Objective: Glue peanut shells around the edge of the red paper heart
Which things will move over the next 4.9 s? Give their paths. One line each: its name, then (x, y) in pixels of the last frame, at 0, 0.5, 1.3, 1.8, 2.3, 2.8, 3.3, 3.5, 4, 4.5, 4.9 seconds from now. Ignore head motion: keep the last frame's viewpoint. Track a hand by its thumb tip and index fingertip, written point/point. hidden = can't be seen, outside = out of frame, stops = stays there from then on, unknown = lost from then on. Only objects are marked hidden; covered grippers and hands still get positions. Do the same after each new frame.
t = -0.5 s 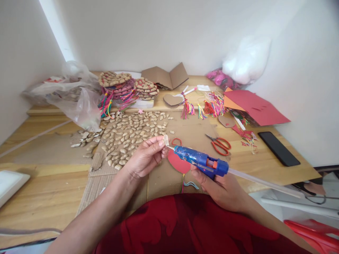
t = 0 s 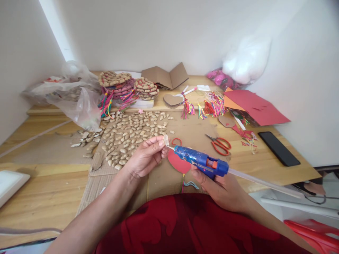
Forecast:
blue hot glue gun: (201, 162) (202, 161) (202, 161) (202, 160) (209, 148) (215, 138) (198, 133) (196, 134) (194, 136) stops
peanut shell half: (166, 140) (166, 140) (166, 140) (165, 140) (160, 136) (171, 140) (178, 151) stops
left hand: (167, 142)/(167, 142) (166, 143)/(168, 143) (166, 142)/(168, 142) (166, 142)/(168, 143) (162, 139)/(161, 142) (172, 144)/(170, 142) (177, 151)/(176, 151) (179, 151)/(176, 152) (178, 149)/(175, 153) (177, 148)/(175, 151) (176, 148)/(177, 149)

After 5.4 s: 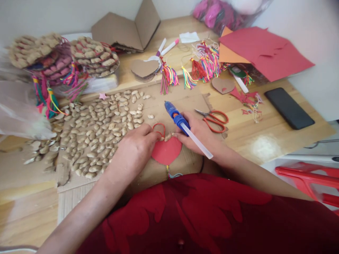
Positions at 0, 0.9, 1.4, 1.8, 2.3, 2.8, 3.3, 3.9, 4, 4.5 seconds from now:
blue hot glue gun: (177, 117) (177, 118) (177, 118) (177, 118) (177, 118) (177, 118) (177, 119) (172, 122) stops
left hand: (157, 138)/(158, 141) (154, 147)/(160, 141) (152, 155)/(164, 142) (153, 156)/(165, 140) (152, 156)/(165, 140) (153, 157)/(164, 141) (153, 156)/(163, 142) stops
right hand: (174, 133)/(176, 125) (175, 133)/(176, 126) (175, 133)/(178, 128) (176, 133)/(177, 128) (176, 133)/(177, 128) (175, 133)/(177, 128) (175, 133)/(176, 127) (172, 136)/(171, 131) stops

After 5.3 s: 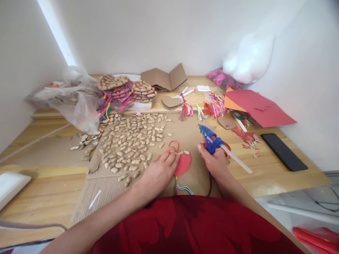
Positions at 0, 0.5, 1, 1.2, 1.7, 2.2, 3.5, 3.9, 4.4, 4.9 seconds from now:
left hand: (170, 165)/(179, 155) (173, 166)/(178, 155) (174, 166)/(179, 155) (175, 166)/(179, 156) (180, 171)/(179, 155) (177, 171)/(178, 155) (178, 171)/(179, 155) (170, 164)/(178, 149) stops

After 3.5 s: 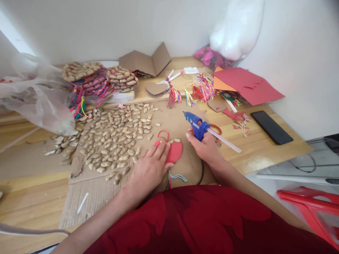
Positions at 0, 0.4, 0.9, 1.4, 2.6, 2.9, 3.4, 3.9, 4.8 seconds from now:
blue hot glue gun: hidden (197, 125) (196, 125) (196, 125) (201, 123) (226, 108) (225, 109) (197, 123) (194, 125)
left hand: (170, 161)/(169, 144) (160, 155)/(167, 139) (160, 157)/(170, 140) (159, 157)/(170, 141) (157, 157)/(168, 146) (175, 182)/(183, 159) (104, 175)/(123, 152) (107, 154)/(112, 156) (125, 177)/(136, 171)

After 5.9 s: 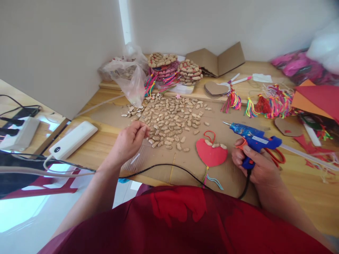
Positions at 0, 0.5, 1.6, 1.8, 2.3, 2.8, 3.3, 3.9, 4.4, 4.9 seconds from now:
blue hot glue gun: (254, 139) (252, 139) (250, 139) (250, 138) (249, 138) (249, 138) (250, 139) (244, 139) (252, 140) (254, 140)
left hand: (146, 128)/(148, 133) (160, 140)/(162, 135) (167, 142)/(167, 145) (164, 140)/(166, 144) (167, 138)/(167, 140) (165, 139)/(165, 140) (164, 139)/(163, 142) (162, 128)/(159, 130) (130, 116)/(130, 117) (117, 115)/(121, 116)
right hand: (242, 145)/(238, 144) (240, 145)/(237, 145) (240, 145)/(234, 144) (241, 145)/(235, 144) (240, 145)/(234, 144) (239, 145)/(234, 144) (239, 145)/(234, 145) (236, 147)/(231, 147) (239, 145)/(236, 145) (239, 143)/(237, 143)

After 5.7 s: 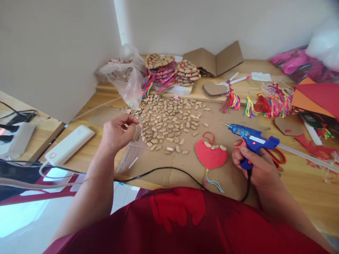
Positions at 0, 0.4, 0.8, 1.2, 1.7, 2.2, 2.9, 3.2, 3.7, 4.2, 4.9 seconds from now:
blue hot glue gun: (253, 140) (251, 139) (241, 138) (224, 134) (224, 141) (223, 142) (222, 144) (222, 145) (223, 144) (222, 146) (216, 149)
small peanut shell piece: hidden hidden (180, 148) (197, 155) (198, 161) (198, 163) (198, 163) (198, 163) (198, 163) (196, 162) (194, 168)
left hand: (131, 125)/(137, 124) (151, 140)/(154, 146) (184, 145)/(176, 150) (202, 150)/(192, 156) (202, 157)/(192, 162) (204, 160)/(192, 164) (204, 162)/(192, 164) (204, 162)/(193, 165) (203, 160)/(193, 164) (203, 162)/(190, 166) (203, 170)/(188, 170)
right hand: (237, 145)/(236, 145) (238, 146)/(236, 145) (220, 147)/(224, 146) (198, 156)/(205, 143) (198, 162)/(203, 150) (198, 165)/(204, 152) (198, 165)/(202, 152) (197, 165)/(203, 154) (199, 164)/(203, 152) (197, 161)/(204, 154) (196, 168)/(201, 159)

